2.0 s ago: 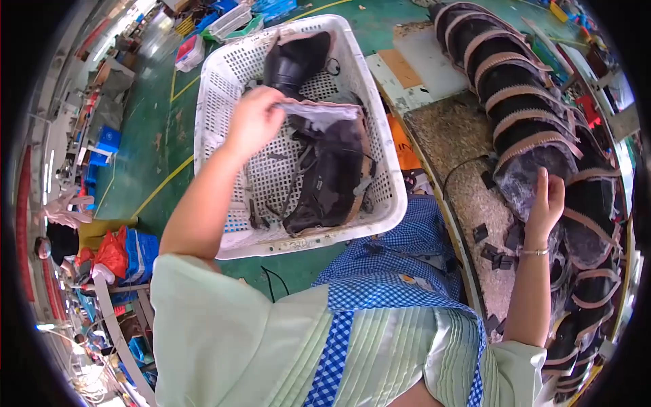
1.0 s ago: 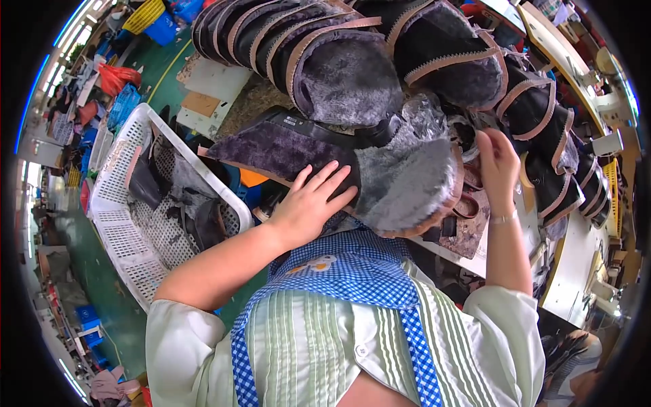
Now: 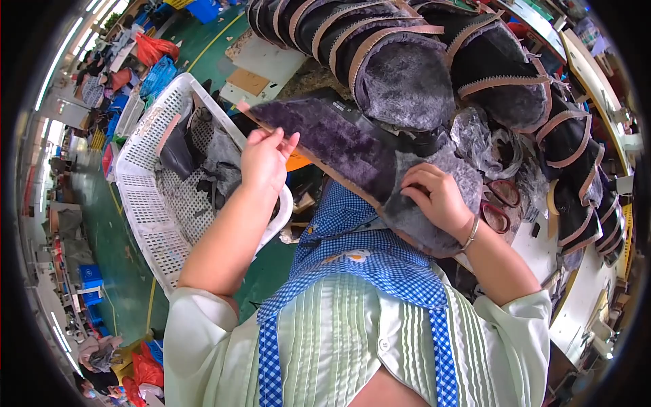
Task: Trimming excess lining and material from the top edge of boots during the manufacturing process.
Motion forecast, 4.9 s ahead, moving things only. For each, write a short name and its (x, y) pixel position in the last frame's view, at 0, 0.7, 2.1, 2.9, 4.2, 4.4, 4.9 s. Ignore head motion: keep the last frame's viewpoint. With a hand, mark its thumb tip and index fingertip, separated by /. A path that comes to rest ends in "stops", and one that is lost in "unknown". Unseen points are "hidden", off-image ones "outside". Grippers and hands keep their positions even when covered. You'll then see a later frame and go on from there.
black fur-lined boot upper: (371, 168) (399, 177) (388, 165) (403, 182) (412, 159) (416, 164) (418, 161)
left hand: (279, 129)/(274, 129) (362, 168)/(365, 155) (352, 192)/(358, 186) (382, 191)/(389, 186) (386, 181)/(394, 182) (382, 180)/(389, 185) (389, 183)/(398, 185)
right hand: (407, 193)/(407, 186) (396, 194)/(391, 193) (373, 184)/(379, 164) (452, 215)/(483, 204) (417, 167)/(415, 163) (415, 170)/(416, 162) (407, 171)/(403, 162)

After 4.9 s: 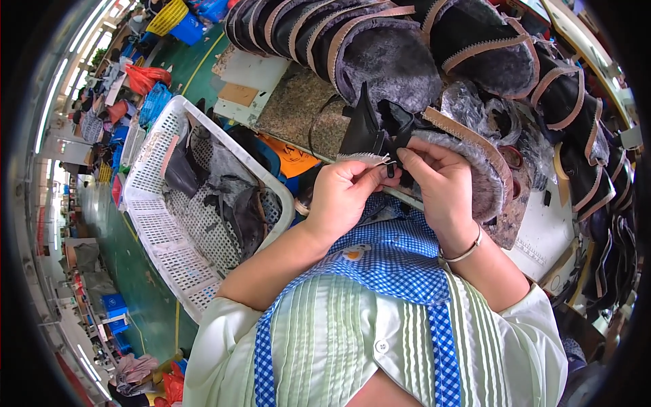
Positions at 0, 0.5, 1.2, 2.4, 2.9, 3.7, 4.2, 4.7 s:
black fur-lined boot upper: (412, 142) (410, 143) (413, 152) (390, 222) (374, 182) (398, 202) (389, 159) (385, 177)
left hand: (385, 169)/(394, 169) (378, 167)/(386, 166) (382, 177)/(382, 172) (356, 211)/(362, 171) (366, 154)/(363, 110) (388, 140)/(389, 116) (407, 85)/(406, 78) (361, 149)/(356, 144)
right hand: (400, 154)/(395, 145) (397, 167)/(395, 151) (404, 192)/(404, 177) (389, 189)/(384, 171) (406, 140)/(406, 113) (404, 120)/(413, 107) (392, 166)/(395, 159) (393, 153)/(395, 146)

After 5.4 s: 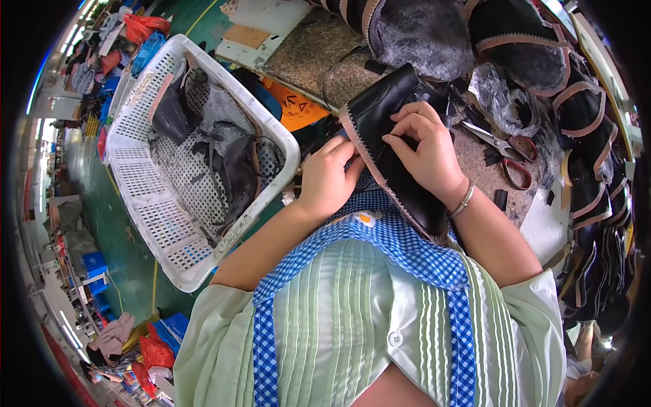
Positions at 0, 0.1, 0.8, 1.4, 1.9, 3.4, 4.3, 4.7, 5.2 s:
black fur-lined boot upper: (392, 148) (389, 148) (391, 147) (408, 138) (417, 160) (442, 180) (446, 184) (448, 180) (453, 176)
left hand: (360, 161)/(360, 151) (358, 162)/(358, 153) (356, 165)/(355, 150) (383, 148)/(386, 139) (361, 215)/(367, 210) (429, 104)/(434, 91) (432, 99)/(439, 83) (441, 104)/(448, 85) (450, 97)/(455, 80)
right hand: (390, 141)/(397, 137) (390, 142)/(397, 137) (378, 158)/(375, 150) (419, 119)/(421, 114) (439, 112)/(433, 109) (521, 69)/(501, 54) (483, 118)/(487, 93) (486, 126)/(491, 93) (491, 122)/(498, 91)

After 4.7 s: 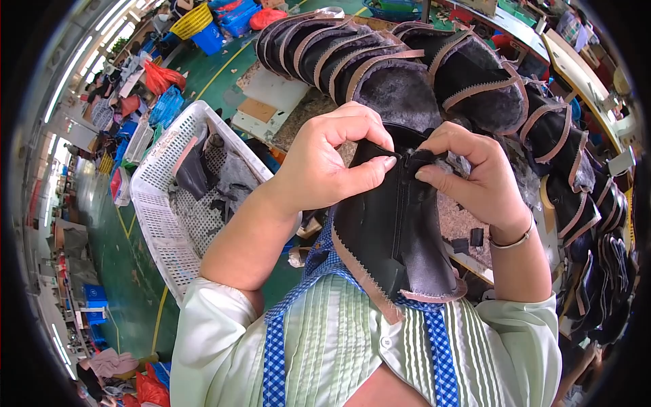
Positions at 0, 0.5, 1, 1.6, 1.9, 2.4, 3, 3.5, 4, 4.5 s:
black fur-lined boot upper: (395, 219) (402, 213) (369, 219) (355, 197) (386, 126) (392, 204) (399, 197) (383, 205) (381, 202) (371, 196)
red-handled scissors: (486, 192) (486, 192) (486, 192) (486, 192) (486, 192) (486, 192) (473, 202) (465, 220) (461, 215) (473, 203)
left hand: (383, 169)/(386, 155) (387, 163)/(390, 151) (394, 166)/(399, 152) (384, 151)/(383, 142) (350, 143)/(339, 139) (408, 155)/(402, 150) (398, 195)/(403, 185) (387, 188)/(402, 184) (391, 181)/(410, 181) (413, 179)/(402, 159)
right hand: (422, 177)/(422, 152) (426, 173)/(427, 149) (441, 179)/(426, 151) (489, 94)/(494, 84) (488, 156)/(458, 156) (411, 210)/(423, 172) (489, 214)/(491, 193) (473, 245)/(489, 203) (465, 249)/(478, 209) (474, 224)/(490, 208)

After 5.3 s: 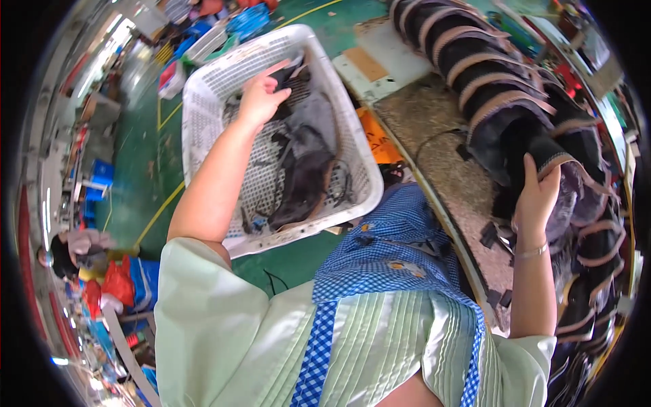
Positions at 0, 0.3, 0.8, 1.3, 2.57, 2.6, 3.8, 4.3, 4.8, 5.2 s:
black fur-lined boot upper: (534, 158) (498, 143) (510, 146) stops
black fur-lined boot upper: (308, 163) (304, 166) (276, 128) (474, 213) (451, 201) (451, 201) (480, 216) (480, 223) (484, 212) (487, 214)
left hand: (287, 92)/(274, 87) (286, 148)/(266, 141) (202, 130)/(208, 108) (502, 161)/(506, 159) (405, 185)/(405, 185) (406, 177)/(402, 175) (453, 219)/(454, 226) (452, 205)/(452, 197) (450, 208)/(450, 204) (445, 216)/(449, 213)
right hand: (529, 150)/(539, 148) (510, 116)/(508, 115) (566, 228)/(569, 226) (542, 216)/(544, 209) (491, 213)/(494, 205) (488, 217)/(491, 208) (470, 210)/(472, 202) (473, 216)/(475, 205) (459, 221)/(467, 206) (465, 219)/(473, 205)

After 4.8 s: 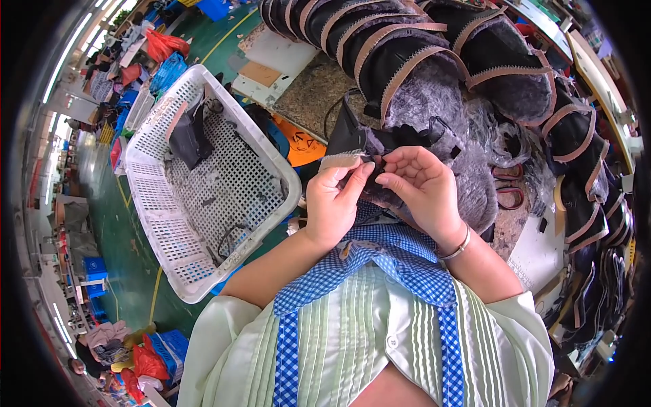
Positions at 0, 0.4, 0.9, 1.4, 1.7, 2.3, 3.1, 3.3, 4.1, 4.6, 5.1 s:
black fur-lined boot upper: (407, 158) (412, 158) (423, 162) (429, 158) (429, 169) (425, 161) (447, 178) (442, 176) (464, 194) (455, 209) (463, 183)
left hand: (368, 168)/(369, 164) (370, 178)/(374, 174) (372, 184)/(377, 176) (434, 151)/(438, 144) (410, 156)/(418, 143) (414, 174)/(428, 167) (426, 201)/(429, 203) (421, 197)/(422, 201) (429, 183)/(426, 189) (418, 188)/(422, 188) (438, 188)/(438, 196)
right hand: (382, 177)/(385, 158) (387, 173)/(390, 155) (397, 177)/(406, 160) (461, 180)/(486, 157) (475, 179)/(489, 170) (462, 208)/(466, 196) (454, 224)/(456, 214) (447, 223)/(450, 211) (438, 198)/(440, 199) (492, 231)/(508, 224) (462, 211)/(467, 200)

